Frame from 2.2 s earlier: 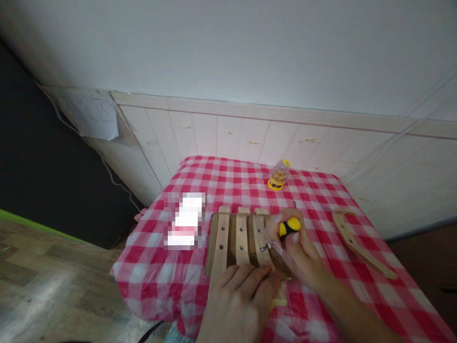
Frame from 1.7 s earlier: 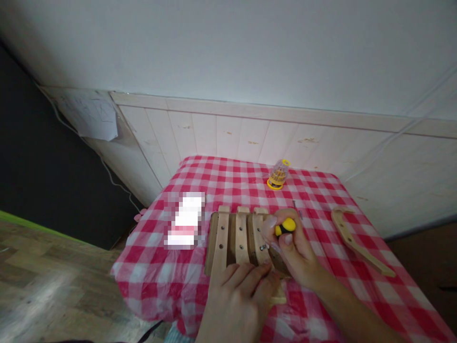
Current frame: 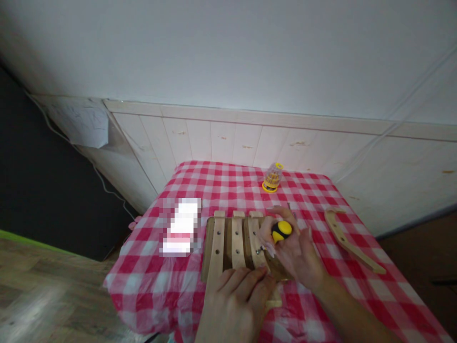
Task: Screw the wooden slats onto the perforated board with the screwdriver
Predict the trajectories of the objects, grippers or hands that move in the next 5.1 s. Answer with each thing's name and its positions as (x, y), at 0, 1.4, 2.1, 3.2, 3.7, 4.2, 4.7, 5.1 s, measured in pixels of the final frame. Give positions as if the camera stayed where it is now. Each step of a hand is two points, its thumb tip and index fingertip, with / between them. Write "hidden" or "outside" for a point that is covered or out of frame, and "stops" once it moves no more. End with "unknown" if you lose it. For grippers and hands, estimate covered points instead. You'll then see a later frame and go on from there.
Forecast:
right hand: (297, 223)/(267, 222) (288, 235)/(266, 234) (292, 234)/(268, 231) (282, 236)/(276, 224) (275, 245)/(277, 234) (278, 239)/(263, 228) (301, 226)/(273, 227) (283, 238)/(280, 230)

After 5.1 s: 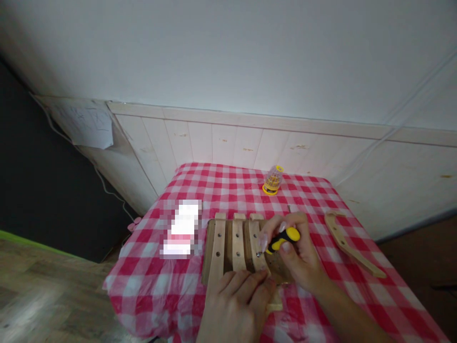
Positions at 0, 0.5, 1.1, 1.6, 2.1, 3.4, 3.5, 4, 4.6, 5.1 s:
left hand: (274, 288)/(275, 281) (279, 294)/(276, 281) (279, 298)/(277, 280) (276, 292)/(276, 279) (277, 295)/(276, 281) (272, 288)/(275, 282) (272, 289)/(275, 283) (271, 290)/(275, 283) (271, 288)/(275, 282) (276, 293)/(276, 282)
right hand: (284, 241)/(280, 233) (287, 242)/(261, 241) (284, 245)/(269, 238) (287, 234)/(271, 231) (290, 236)/(265, 239) (288, 237)/(257, 244) (287, 236)/(258, 245) (287, 233)/(266, 246) (291, 226)/(272, 235) (295, 226)/(266, 233)

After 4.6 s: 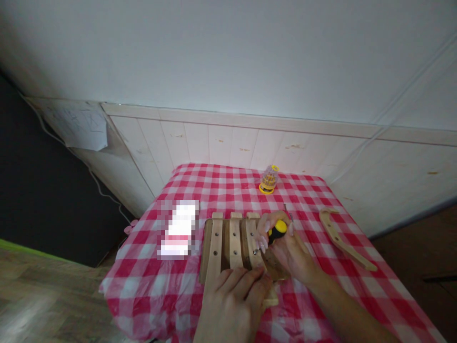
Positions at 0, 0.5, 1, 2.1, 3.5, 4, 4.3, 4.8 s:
right hand: (285, 223)/(268, 232) (289, 222)/(262, 230) (281, 244)/(270, 234) (275, 239)/(265, 230) (279, 230)/(263, 239) (279, 229)/(262, 237) (278, 228)/(261, 237) (281, 230)/(264, 236)

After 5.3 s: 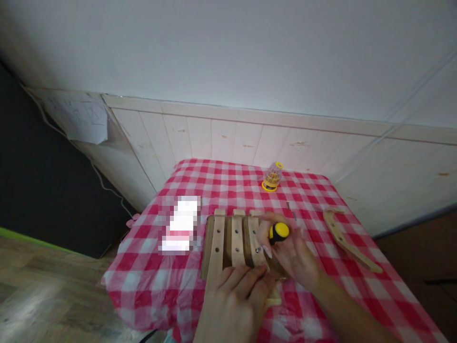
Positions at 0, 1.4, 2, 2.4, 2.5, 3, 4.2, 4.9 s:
left hand: (275, 289)/(275, 276) (267, 285)/(274, 277) (268, 282)/(274, 275) (269, 281)/(273, 275) (268, 281)/(274, 275) (268, 283)/(274, 277) (279, 287)/(275, 277) (274, 284)/(275, 277)
right hand: (294, 224)/(261, 222) (289, 224)/(266, 233) (282, 221)/(265, 227) (283, 218)/(268, 231) (285, 218)/(271, 232) (275, 215)/(266, 232) (291, 221)/(276, 239) (281, 221)/(269, 239)

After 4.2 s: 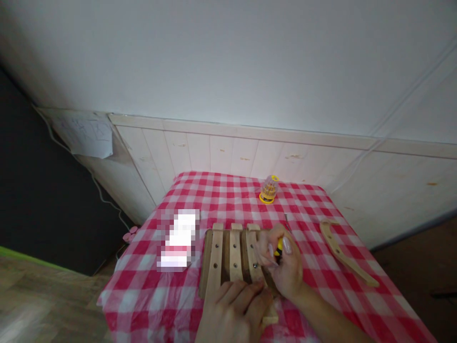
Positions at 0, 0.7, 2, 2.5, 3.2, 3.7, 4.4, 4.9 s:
yellow and black screwdriver: (278, 249) (271, 248) (268, 252) (263, 245) (270, 256) (267, 259) (270, 247) (267, 248)
left hand: (275, 303)/(272, 293) (270, 301)/(271, 293) (271, 300)/(271, 292) (271, 300)/(271, 293) (275, 309)/(272, 295) (274, 308)/(273, 295) (268, 300)/(272, 294) (266, 299)/(272, 295)
right hand: (283, 237)/(271, 254) (274, 237)/(264, 254) (270, 241)/(260, 258) (271, 235)/(254, 239) (275, 240)/(255, 262) (277, 257)/(260, 257) (277, 251)/(264, 242) (277, 246)/(263, 244)

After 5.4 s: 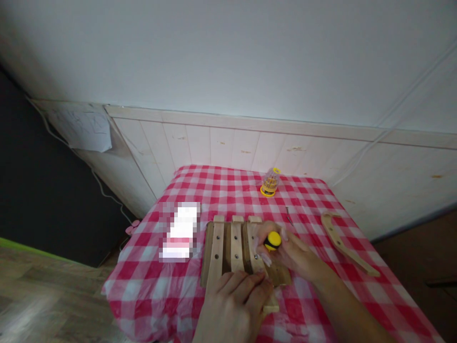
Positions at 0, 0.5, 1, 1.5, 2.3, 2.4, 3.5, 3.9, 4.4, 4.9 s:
yellow and black screwdriver: (272, 241) (275, 237) (273, 249) (271, 246) (271, 238) (271, 239) (275, 240) (275, 251) (277, 252) (275, 259)
right hand: (283, 230)/(256, 248) (287, 229)/(266, 234) (282, 255)/(265, 250) (281, 235)/(257, 254) (286, 237)/(259, 235) (286, 228)/(254, 240) (285, 228)/(257, 243) (281, 266)/(272, 251) (285, 232)/(260, 267) (285, 271)/(270, 257)

